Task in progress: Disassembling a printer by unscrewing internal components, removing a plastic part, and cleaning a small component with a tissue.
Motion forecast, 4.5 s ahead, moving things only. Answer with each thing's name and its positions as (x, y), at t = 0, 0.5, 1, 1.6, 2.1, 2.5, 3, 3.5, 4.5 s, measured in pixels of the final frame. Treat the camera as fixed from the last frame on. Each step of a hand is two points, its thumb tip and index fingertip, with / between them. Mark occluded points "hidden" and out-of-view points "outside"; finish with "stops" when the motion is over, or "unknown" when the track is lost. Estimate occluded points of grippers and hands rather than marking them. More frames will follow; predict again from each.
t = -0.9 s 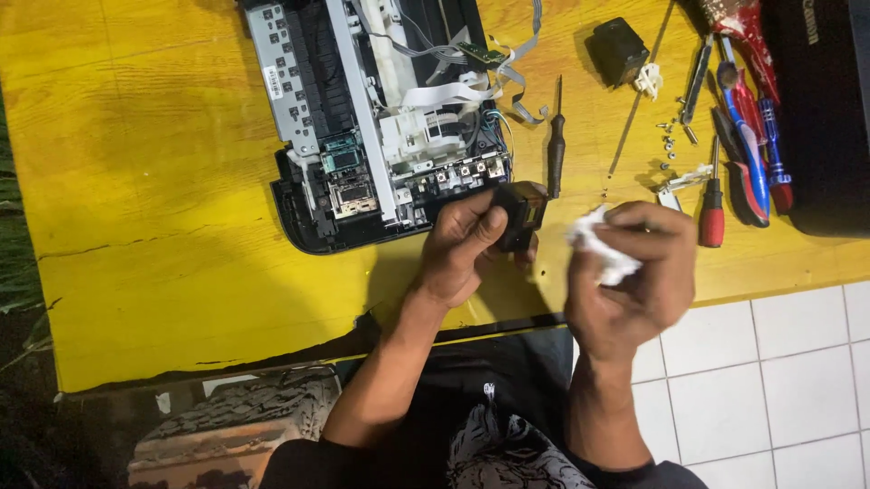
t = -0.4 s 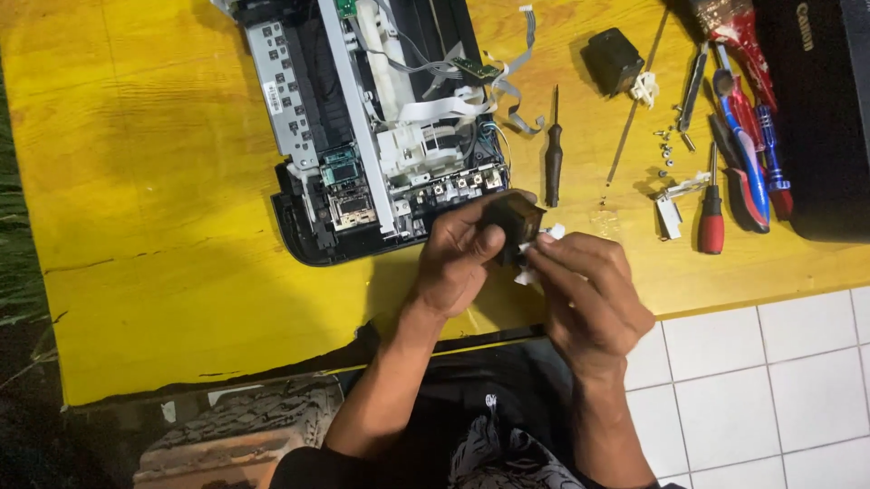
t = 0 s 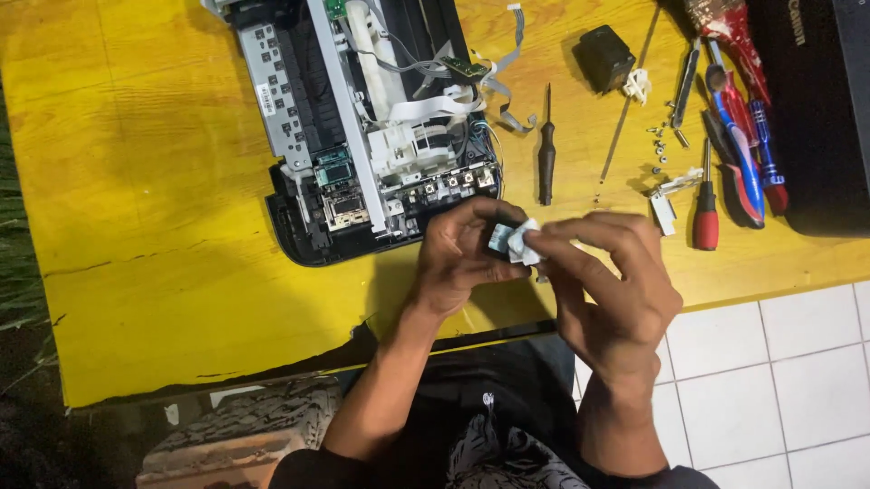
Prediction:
black ink cartridge: (506, 240) (506, 239) (517, 248) (527, 239) (533, 235) (545, 242) (547, 237) (569, 224) (673, 50)
crumpled white tissue: (525, 243) (558, 242) (559, 252) (580, 245) (562, 227) (606, 213) (596, 235) (618, 246) hidden
left hand: (521, 275)/(516, 224) (534, 268)/(516, 219) (549, 272)/(532, 229) (541, 278)/(530, 237) (545, 271)/(527, 236) (543, 266)/(528, 236) (541, 254)/(537, 220) (550, 234)/(552, 215) (576, 231)/(580, 208)
right hand: (544, 251)/(545, 237) (568, 241)/(569, 228) (556, 260)/(579, 242) (576, 252)/(585, 230) (554, 234)/(568, 223) (605, 205)/(614, 199) (590, 220)/(598, 215) (577, 242)/(599, 191) (665, 51)/(702, 46)

